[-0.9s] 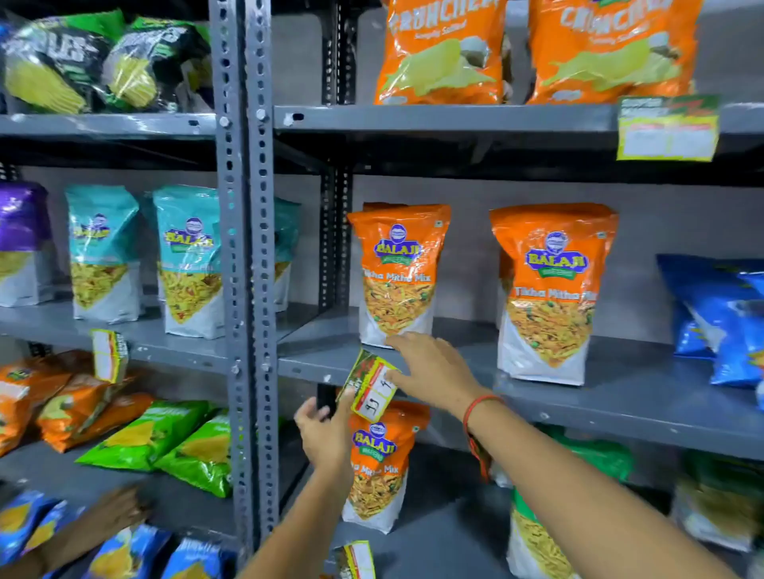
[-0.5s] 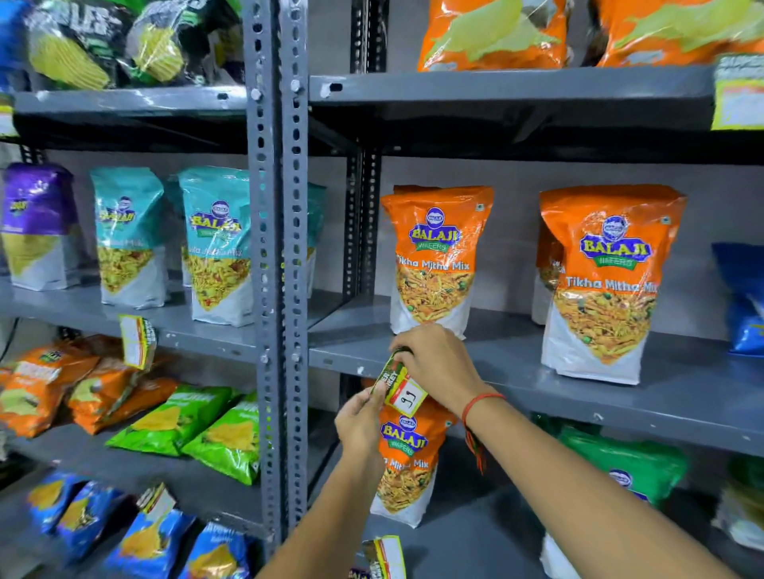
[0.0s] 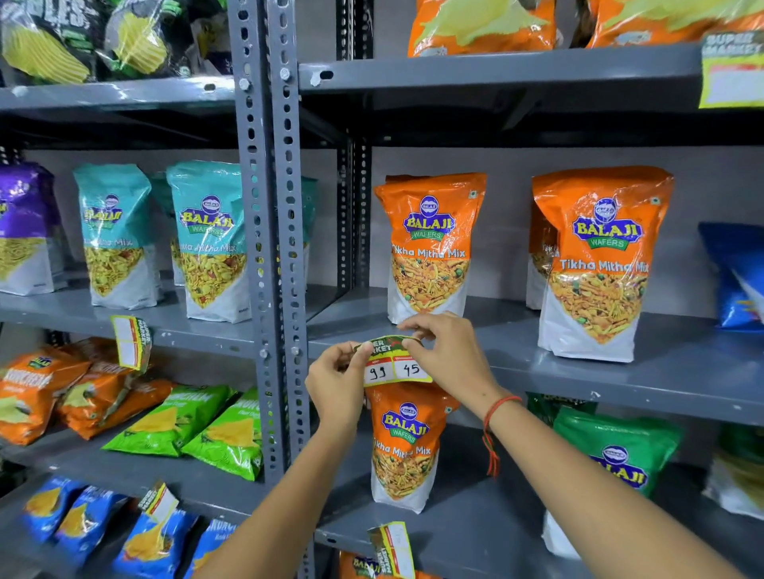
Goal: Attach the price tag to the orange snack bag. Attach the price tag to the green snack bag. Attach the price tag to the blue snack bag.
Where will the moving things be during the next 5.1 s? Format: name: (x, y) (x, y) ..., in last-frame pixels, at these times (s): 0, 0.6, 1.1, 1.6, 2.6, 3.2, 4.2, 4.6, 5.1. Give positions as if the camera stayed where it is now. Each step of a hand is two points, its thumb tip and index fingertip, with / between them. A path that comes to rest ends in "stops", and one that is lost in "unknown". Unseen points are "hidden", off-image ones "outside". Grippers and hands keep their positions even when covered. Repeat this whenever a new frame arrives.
yellow price tag marked 99/45: (395, 362) (401, 378) stops
left hand: (366, 344)/(367, 352) (379, 357)/(374, 363) (383, 352)/(357, 351) (642, 333)/(607, 309) outside outside outside outside outside
right hand: (403, 340)/(398, 330) (412, 357)/(415, 363) (411, 358)/(434, 352) (598, 414)/(613, 408) outside outside outside outside outside

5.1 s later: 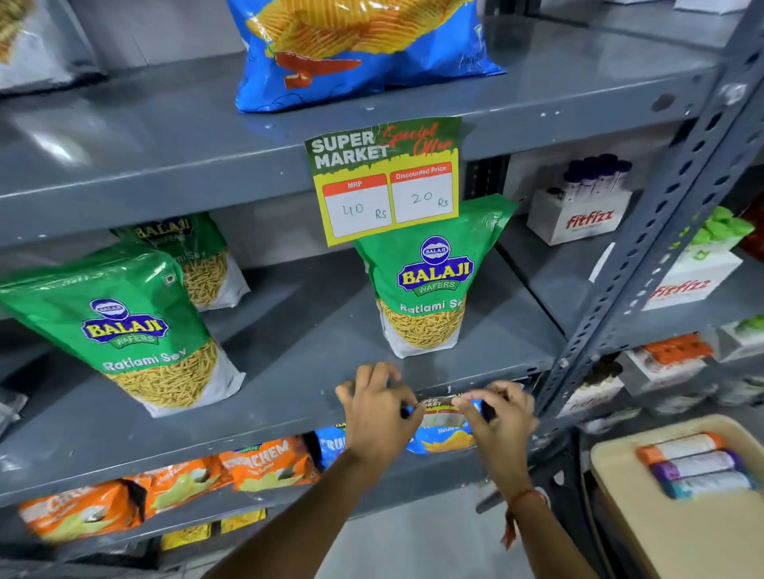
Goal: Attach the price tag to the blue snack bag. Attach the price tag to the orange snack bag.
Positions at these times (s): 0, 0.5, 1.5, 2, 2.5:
left hand: (418, 410)/(408, 410) (416, 409)/(406, 409) (61, 531)/(53, 538) outside outside
right hand: (458, 398)/(459, 401) (457, 394)/(460, 397) (105, 472)/(93, 452) outside outside

